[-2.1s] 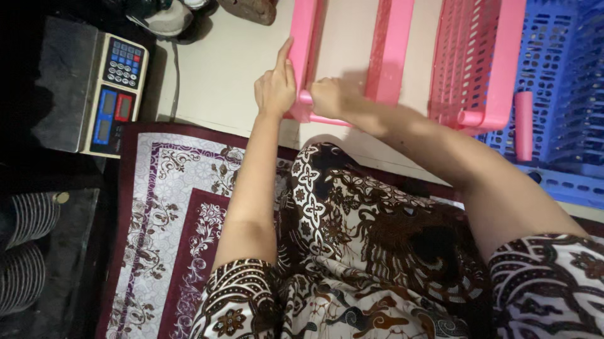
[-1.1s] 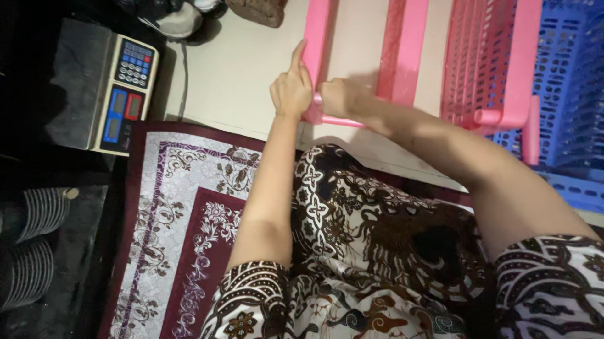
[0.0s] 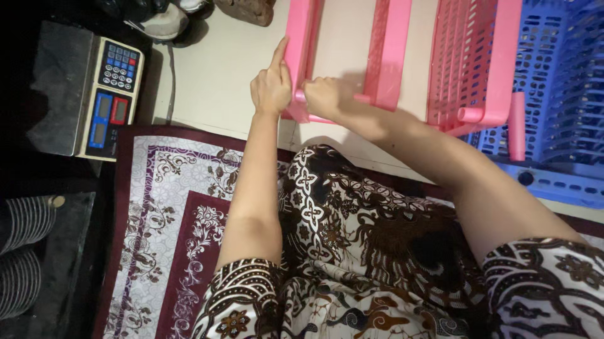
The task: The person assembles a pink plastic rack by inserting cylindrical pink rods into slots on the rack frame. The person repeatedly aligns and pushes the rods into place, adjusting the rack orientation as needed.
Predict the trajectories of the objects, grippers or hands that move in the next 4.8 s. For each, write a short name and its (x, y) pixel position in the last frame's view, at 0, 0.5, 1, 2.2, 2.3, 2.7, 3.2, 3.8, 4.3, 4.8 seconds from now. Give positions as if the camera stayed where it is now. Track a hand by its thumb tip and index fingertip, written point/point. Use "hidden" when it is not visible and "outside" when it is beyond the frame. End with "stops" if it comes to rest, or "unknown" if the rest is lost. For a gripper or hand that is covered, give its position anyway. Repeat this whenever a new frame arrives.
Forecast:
left hand: (283, 63)/(284, 36) (282, 66)/(281, 36) (281, 63)/(282, 35) (282, 67)/(283, 38) (281, 67)/(283, 38) (281, 67)/(279, 36) (282, 66)/(282, 36) (280, 65)/(283, 36) (279, 67)/(281, 37) (313, 67)/(295, 38)
right hand: (313, 105)/(314, 98) (310, 117)/(315, 121) (314, 102)/(316, 89) (316, 102)/(310, 91) (314, 98)/(310, 88) (304, 117)/(309, 101) (305, 114)/(314, 112) (313, 101)/(306, 85) (310, 107)/(308, 89) (361, 45)/(362, 19)

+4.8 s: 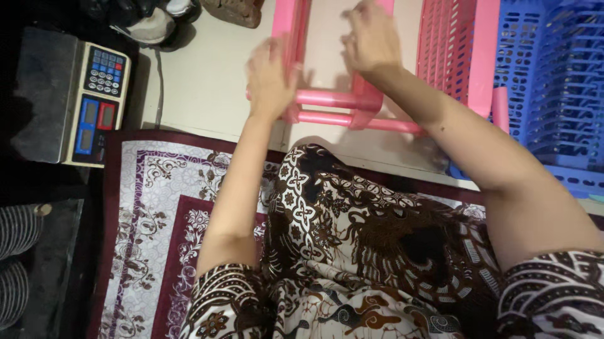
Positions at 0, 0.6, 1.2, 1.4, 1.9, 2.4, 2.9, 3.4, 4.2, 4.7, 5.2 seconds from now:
pink plastic rack: (376, 55) (379, 54) (375, 56) (375, 56) (378, 58) (377, 60) (379, 62) (378, 63) (379, 67) (382, 68) (386, 63)
left hand: (298, 64)/(279, 35) (355, 116)/(350, 109) (350, 89)/(352, 84) (348, 102)/(357, 88) (342, 118)/(343, 76) (297, 114)/(290, 61) (289, 112)/(292, 62) (285, 114)/(291, 62) (286, 116)/(285, 60) stops
right hand: (346, 42)/(347, 16) (368, 44)/(404, 5) (366, 46)/(400, 6) (362, 47)/(402, 5) (346, 53)/(343, 21) (290, 115)/(297, 122) (294, 123)/(294, 110) (302, 106)/(299, 88) (295, 117)/(303, 106) (301, 105)/(299, 88) (303, 107)/(297, 87)

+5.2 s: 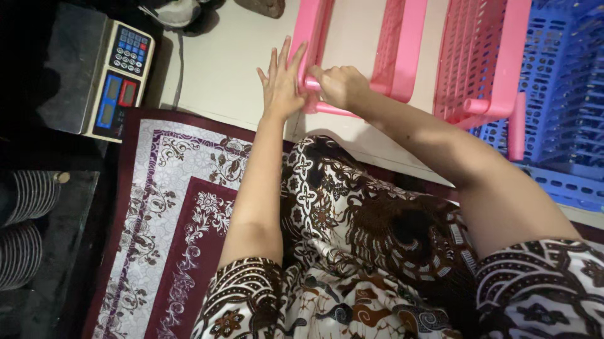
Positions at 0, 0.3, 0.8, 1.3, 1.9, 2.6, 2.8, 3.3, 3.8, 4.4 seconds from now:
pink plastic rack: (406, 51) (404, 49) (408, 50) (406, 43) (402, 42) (404, 44) (408, 39) (401, 38) (400, 40) (404, 36)
pink cylindrical rod: (344, 87) (344, 87) (347, 83) (347, 83) (340, 78) (341, 81) (342, 78) (339, 78) (340, 70) (345, 74)
left hand: (301, 96)/(306, 44) (303, 97)/(299, 45) (308, 93)/(301, 42) (347, 98)/(343, 32) (381, 101)/(383, 76) (376, 88)/(384, 70) (379, 100)/(381, 83) (375, 90)/(378, 75) (370, 75)/(370, 66) (382, 86)/(391, 63)
right hand: (320, 92)/(316, 71) (318, 88)/(317, 72) (378, 46)/(386, 21) (397, 51)/(432, 2) (393, 49)/outside (394, 49)/outside (397, 50)/outside (386, 52)/outside (392, 44)/outside (393, 47)/outside

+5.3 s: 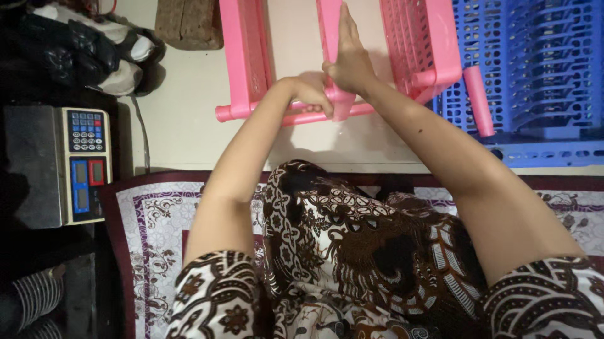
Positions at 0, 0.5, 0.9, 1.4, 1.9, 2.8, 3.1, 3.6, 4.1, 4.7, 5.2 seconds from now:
left hand: (331, 115)/(327, 101) (321, 94)/(320, 89) (325, 108)/(323, 94) (327, 117)/(325, 108) (316, 96)/(315, 88) (314, 99)/(318, 92) (328, 120)/(327, 98) (315, 101)/(316, 91) (321, 112)/(321, 95) (316, 102)/(320, 87) (330, 122)/(329, 93)
right hand: (329, 65)/(348, 2) (330, 64)/(348, 8) (331, 67)/(349, 2) (330, 66)/(348, 1) (325, 68)/(344, 3) (327, 69)/(347, 5) (326, 81)/(351, 16) (329, 74)/(349, 14) (333, 76)/(347, 15) stops

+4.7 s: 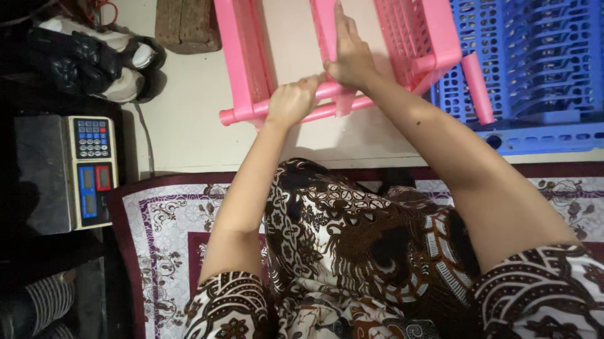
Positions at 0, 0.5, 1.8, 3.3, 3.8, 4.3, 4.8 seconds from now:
left hand: (313, 93)/(316, 78) (327, 113)/(326, 84) (322, 113)/(324, 90) (306, 86)/(305, 81) (324, 114)/(317, 88) (311, 88)/(310, 86) (319, 114)/(319, 95)

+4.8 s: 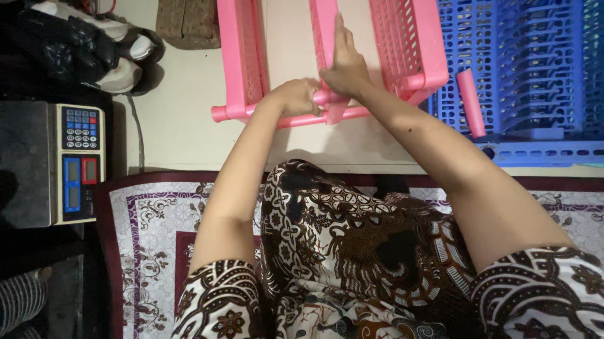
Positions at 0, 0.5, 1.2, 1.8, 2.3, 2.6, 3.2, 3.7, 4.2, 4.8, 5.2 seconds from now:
left hand: (318, 114)/(319, 95) (307, 88)/(308, 85) (321, 113)/(322, 87) (314, 95)/(314, 84) (318, 103)/(320, 88) (316, 101)/(314, 88) (256, 119)/(245, 91) (227, 119)/(228, 92) (234, 118)/(233, 90) (312, 120)/(308, 97) (312, 109)/(311, 87)
right hand: (326, 72)/(343, 11) (328, 68)/(348, 9) (326, 70)/(345, 9) (324, 70)/(345, 7) (327, 68)/(345, 5) (327, 70)/(346, 8) (314, 61)/(320, 14) (262, 116)/(276, 106) (265, 119)/(282, 107) (311, 62)/(335, 19) (315, 63)/(330, 19)

